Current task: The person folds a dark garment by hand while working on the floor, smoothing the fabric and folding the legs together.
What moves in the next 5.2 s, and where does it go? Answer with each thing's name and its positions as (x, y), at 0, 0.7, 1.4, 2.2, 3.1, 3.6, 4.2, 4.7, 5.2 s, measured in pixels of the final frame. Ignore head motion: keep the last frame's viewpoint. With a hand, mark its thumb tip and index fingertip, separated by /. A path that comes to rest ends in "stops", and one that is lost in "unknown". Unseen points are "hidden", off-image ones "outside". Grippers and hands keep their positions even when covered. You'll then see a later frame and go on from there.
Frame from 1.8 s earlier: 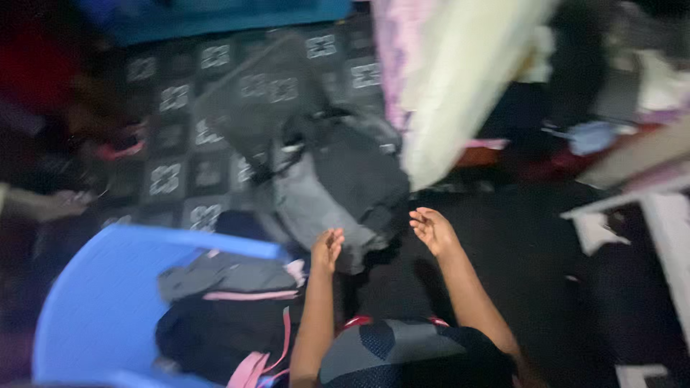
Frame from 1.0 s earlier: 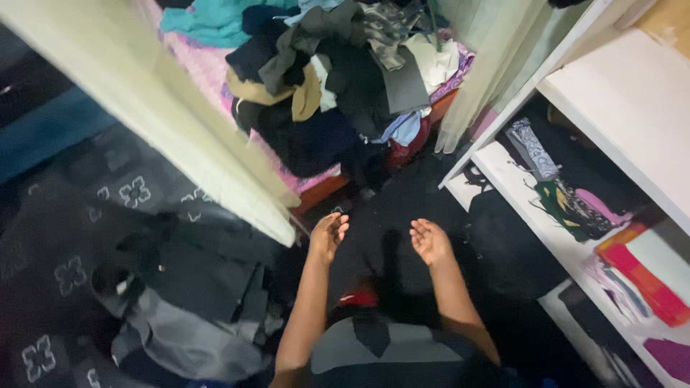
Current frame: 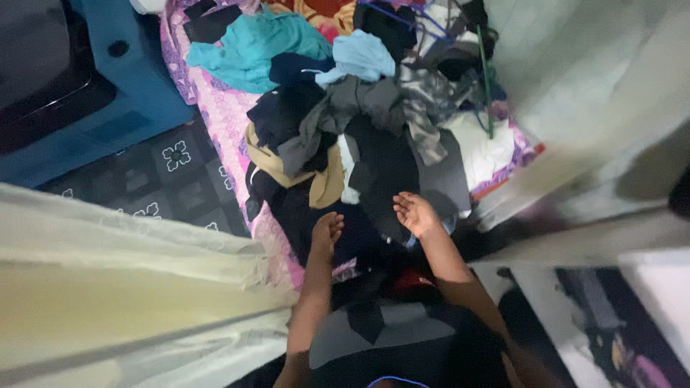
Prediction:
gray trousers with white and red waistband lining: (350, 106) (338, 119) (318, 165) (333, 279) (339, 351) (312, 378) outside outside (299, 380)
left hand: (333, 213)/(336, 213) (307, 151)/(293, 151) (253, 223)/(253, 216) (286, 291)/(279, 275) outside outside outside outside outside
right hand: (405, 194)/(401, 192) (408, 127)/(403, 130) (365, 105)/(369, 104) (336, 214)/(324, 217) outside outside (308, 331)/(291, 332) (270, 290)/(255, 290) (243, 251)/(234, 243)

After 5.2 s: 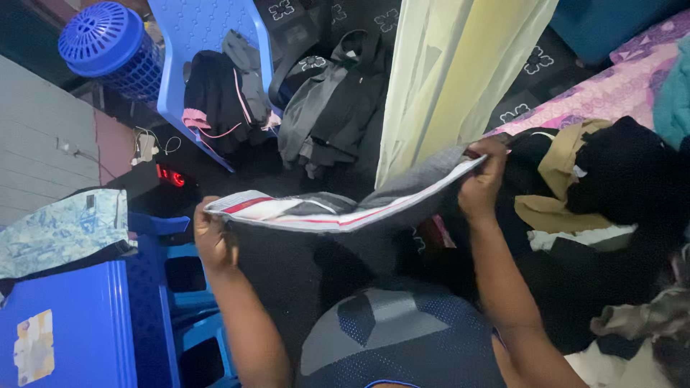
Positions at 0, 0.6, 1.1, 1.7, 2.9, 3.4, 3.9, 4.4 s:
gray trousers with white and red waistband lining: (343, 213) (386, 232) (368, 241) (334, 217) (244, 179) (224, 140) (252, 135) (232, 94)
left hand: (217, 211)/(218, 205) (326, 184)/(328, 179) (346, 190)/(348, 176) (327, 228)/(317, 218) (253, 195)/(255, 184) (177, 128)/(177, 116) (246, 159)/(256, 159) (181, 79)/(185, 68)
right hand: (463, 157)/(472, 148) (428, 160)/(415, 153) (357, 194)/(362, 201) (335, 215)/(329, 210) (230, 169)/(214, 159) (231, 202)/(221, 179) (260, 70)/(251, 75) (256, 69)/(276, 70)

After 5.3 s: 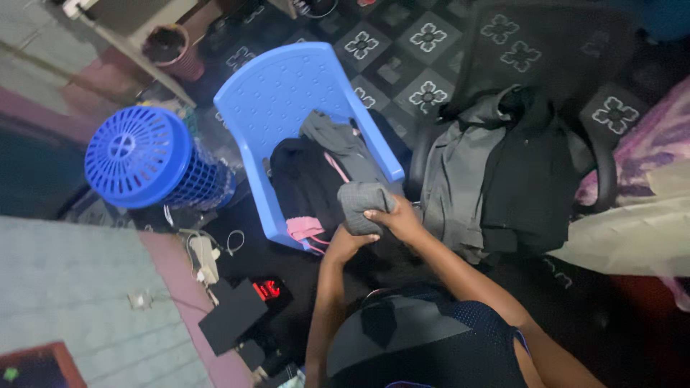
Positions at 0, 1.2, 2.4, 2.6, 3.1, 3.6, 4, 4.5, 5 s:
gray trousers with white and red waistband lining: (364, 205) (334, 173) stops
left hand: (378, 241)/(375, 217) (398, 228)/(391, 226) outside outside outside outside outside outside outside
right hand: (366, 215)/(366, 202) (455, 248)/(459, 237) outside outside outside outside outside outside outside

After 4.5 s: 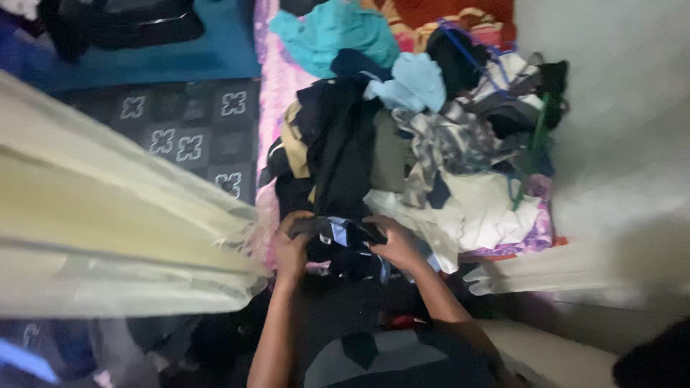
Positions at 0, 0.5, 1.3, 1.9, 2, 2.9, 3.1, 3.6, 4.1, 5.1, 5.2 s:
black trousers with blue waistband lining: (343, 210) (264, 307) outside outside outside outside outside outside outside outside outside
left hand: (309, 233)/(309, 218) (193, 364)/(186, 337) outside outside outside outside outside outside outside outside outside
right hand: (369, 247)/(368, 221) (324, 278)/(320, 275) outside outside outside/(231, 385) outside outside outside outside outside outside

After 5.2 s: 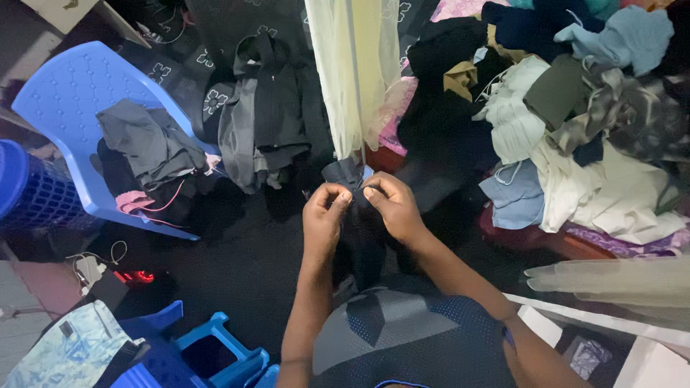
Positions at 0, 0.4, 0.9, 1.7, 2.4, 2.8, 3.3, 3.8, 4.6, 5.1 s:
black trousers with blue waistband lining: (359, 224) (356, 224) (359, 231) (348, 219) (371, 230) (372, 210) (254, 243) (281, 223) (341, 220) (344, 191)
left hand: (348, 194)/(347, 197) (346, 195)/(346, 197) (344, 197)/(345, 198) (289, 216)/(287, 216) (346, 222)/(332, 182) (328, 242)/(330, 224) (127, 296)/(123, 288) (170, 299)/(173, 284) (234, 240)/(224, 221) (247, 206)/(241, 202)
right hand: (367, 191)/(365, 193) (363, 194)/(362, 195) (352, 218)/(358, 189) (396, 199)/(400, 186) (342, 189)/(352, 187) (348, 136)/(365, 139) (337, 149)/(324, 131) (372, 129)/(369, 114) (448, 137)/(441, 120) (421, 142)/(429, 130)

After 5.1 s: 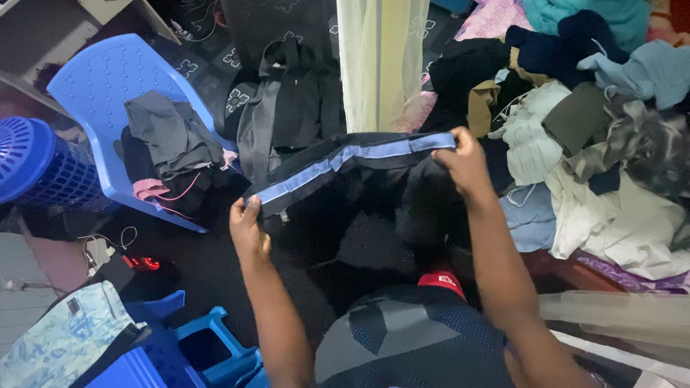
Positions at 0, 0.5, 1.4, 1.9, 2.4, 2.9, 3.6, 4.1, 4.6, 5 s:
black trousers with blue waistband lining: (354, 194) (350, 186) (369, 179) (366, 185) (334, 185) (297, 196) (290, 202) (277, 196) (282, 185) (341, 212)
left hand: (257, 199)/(252, 196) (315, 185)/(303, 175) (369, 211)/(344, 178) (344, 204)/(332, 182) (295, 189)/(273, 167) (235, 213)/(204, 181) (202, 216)/(178, 187) (170, 197)/(173, 185) (186, 169)/(192, 155) (292, 200)/(315, 199)
right hand: (434, 153)/(443, 141) (369, 190)/(384, 172) (359, 195)/(365, 190) (385, 191)/(406, 161) (371, 227)/(379, 181) (375, 223)/(367, 205) (373, 231)/(367, 218) (365, 234)/(359, 198) (369, 216)/(358, 210) (370, 192)/(359, 191)

